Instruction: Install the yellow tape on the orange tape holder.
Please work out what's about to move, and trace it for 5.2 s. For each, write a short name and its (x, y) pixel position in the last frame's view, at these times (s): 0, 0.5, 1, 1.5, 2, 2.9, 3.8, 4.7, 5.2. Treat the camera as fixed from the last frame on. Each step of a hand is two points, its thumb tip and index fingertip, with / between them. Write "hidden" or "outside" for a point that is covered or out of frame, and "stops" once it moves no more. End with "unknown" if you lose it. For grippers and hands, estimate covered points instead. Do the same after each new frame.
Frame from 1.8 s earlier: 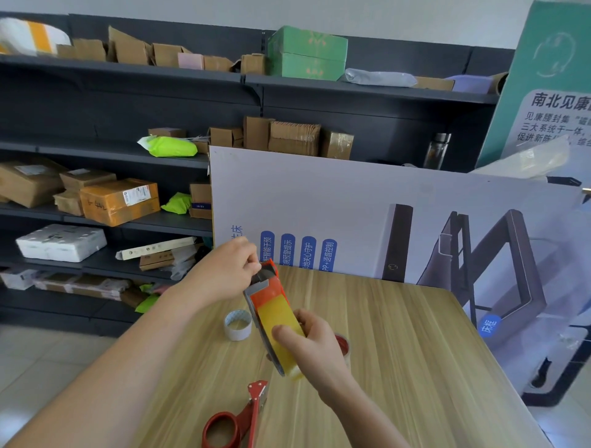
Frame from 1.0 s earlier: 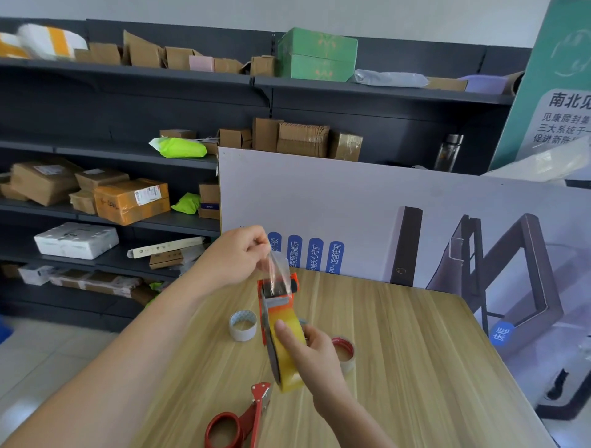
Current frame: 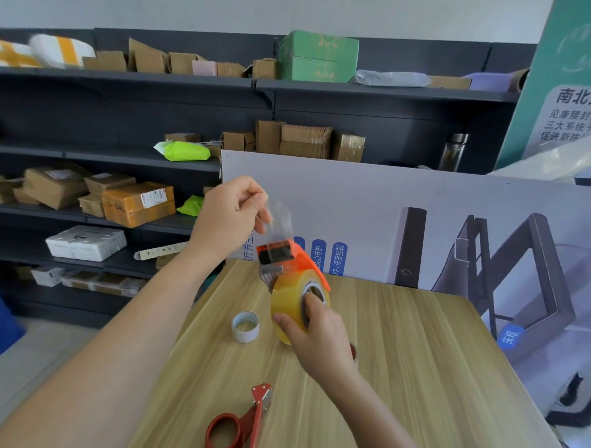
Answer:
orange and gray tape holder with yellow tape: (295, 292) (282, 298) (287, 305) (268, 301) (271, 305) (313, 304) (322, 298) (322, 341) (345, 397)
left hand: (261, 191)/(264, 202) (248, 188)/(253, 196) (219, 195)/(229, 200) (207, 187)/(217, 192) (201, 190)/(210, 194) (223, 267)/(232, 262) (297, 315)/(304, 321) (307, 355)/(311, 357) (323, 413)/(331, 404)
right hand: (275, 310)/(298, 318) (285, 317)/(299, 323) (289, 306)/(308, 328) (269, 312)/(282, 329) (270, 315)/(281, 331) (337, 295)/(321, 295) (344, 269)/(334, 276) (340, 316)/(328, 328) (362, 365)/(352, 379)

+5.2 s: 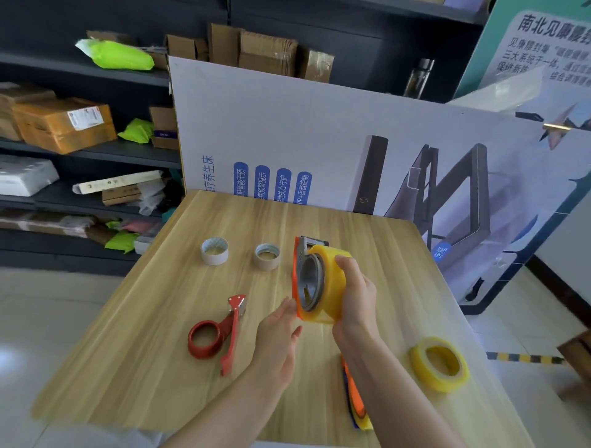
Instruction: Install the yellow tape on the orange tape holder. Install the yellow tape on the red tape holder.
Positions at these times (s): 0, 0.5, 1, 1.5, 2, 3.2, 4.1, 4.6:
orange and gray tape holder with yellow tape: (319, 281) (339, 314) (312, 356) (296, 380) (295, 381) (295, 369) stops
yellow tape roll: (440, 364) (440, 364) (440, 364) (440, 364) (440, 364) (445, 354) (425, 369) (434, 305)
left hand: (297, 301)/(304, 295) (315, 337)/(326, 333) (303, 381)/(308, 378) (290, 416)/(297, 409) (274, 404)/(278, 414) (389, 337)/(391, 331) (423, 345)/(420, 335) (449, 274)/(446, 298)
right hand: (334, 256)/(326, 267) (358, 292)/(349, 305) (323, 324)/(314, 337) (296, 349)/(292, 372) (292, 361)/(289, 379) (422, 355)/(432, 350) (459, 363)/(463, 361) (468, 299)/(467, 291)

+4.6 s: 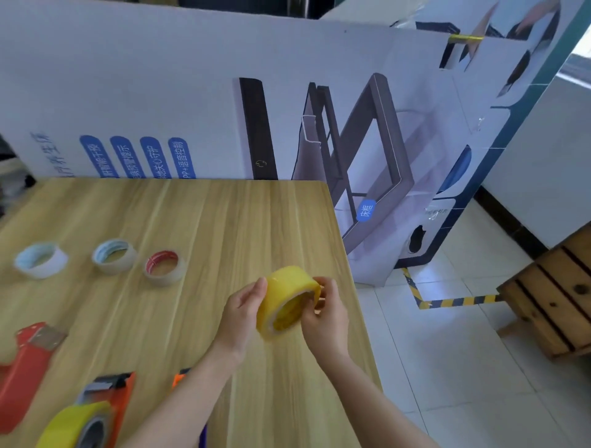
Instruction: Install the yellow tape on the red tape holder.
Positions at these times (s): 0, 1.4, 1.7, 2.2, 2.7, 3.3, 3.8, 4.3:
yellow tape roll: (288, 301) outside outside outside outside outside outside outside
left hand: (267, 273)/(275, 301) outside outside outside outside outside outside outside
right hand: (308, 296)/(307, 286) outside outside outside outside outside outside outside

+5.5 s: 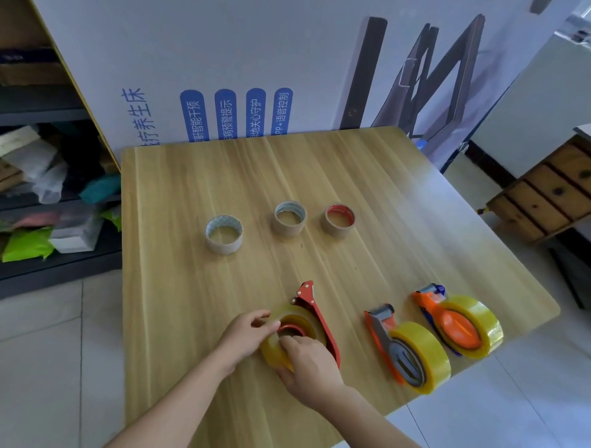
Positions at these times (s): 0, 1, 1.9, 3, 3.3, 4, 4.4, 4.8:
yellow tape roll: (289, 336) (277, 307) (316, 234) (354, 224) (346, 223) (354, 225) (356, 233) (339, 237)
red tape holder: (312, 319) (300, 317) (298, 178) (322, 151) (308, 163) (312, 163) (317, 170) (327, 175)
left hand: (279, 321)/(273, 311) (252, 263)/(277, 284) (290, 144)/(276, 104) (345, 155)/(339, 166) (285, 89)/(289, 111) (278, 44)/(271, 76) (283, 41)/(283, 73) (347, 32)/(344, 66)
right hand: (274, 358)/(279, 348) (276, 317)/(280, 317) (317, 210)/(293, 214) (364, 180)/(319, 193) (343, 186)/(322, 200) (353, 199)/(335, 209) (348, 196)/(322, 219) (315, 222)/(304, 222)

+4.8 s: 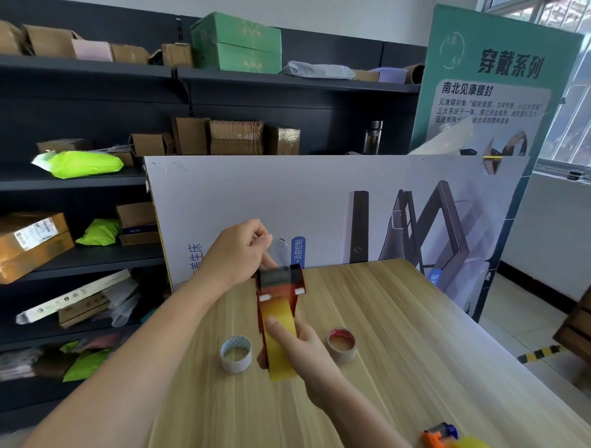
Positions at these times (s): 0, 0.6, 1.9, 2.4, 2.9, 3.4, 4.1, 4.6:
yellow tape roll: (280, 338) (281, 343) (277, 344) (279, 365) (278, 368) (284, 352) (309, 337) (310, 357)
red tape holder: (279, 297) (276, 301) (265, 300) (260, 324) (255, 326) (263, 316) (291, 307) (292, 328)
left hand: (269, 232)/(269, 244) (253, 202)/(259, 213) (221, 157)/(228, 165) (204, 215)/(210, 227) (198, 186)/(203, 197) (188, 260)/(195, 257) (264, 345)/(268, 348) (274, 358)/(288, 372)
right hand: (257, 324)/(263, 328) (262, 331)/(265, 337) (262, 335)/(262, 342) (268, 357)/(265, 365) (265, 366)/(266, 370) (286, 337)/(281, 356) (314, 307)/(303, 328) (312, 323)/(302, 344)

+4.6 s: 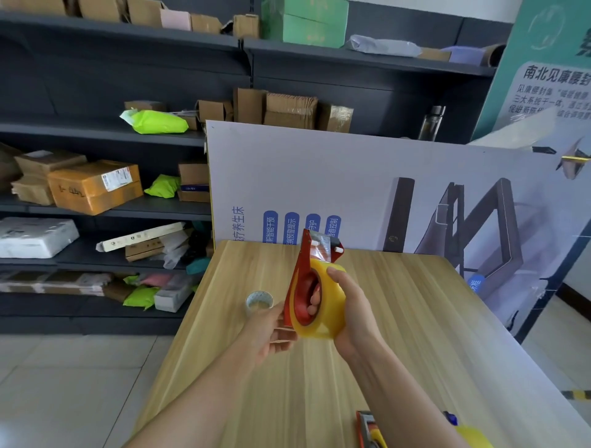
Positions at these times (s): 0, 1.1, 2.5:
yellow tape roll: (317, 299) (276, 430) outside
red tape holder: (305, 272) (265, 404) outside
left hand: (288, 303)/(298, 317) outside outside
right hand: (324, 272)/(311, 287) (284, 397)/(265, 411) (269, 427)/outside

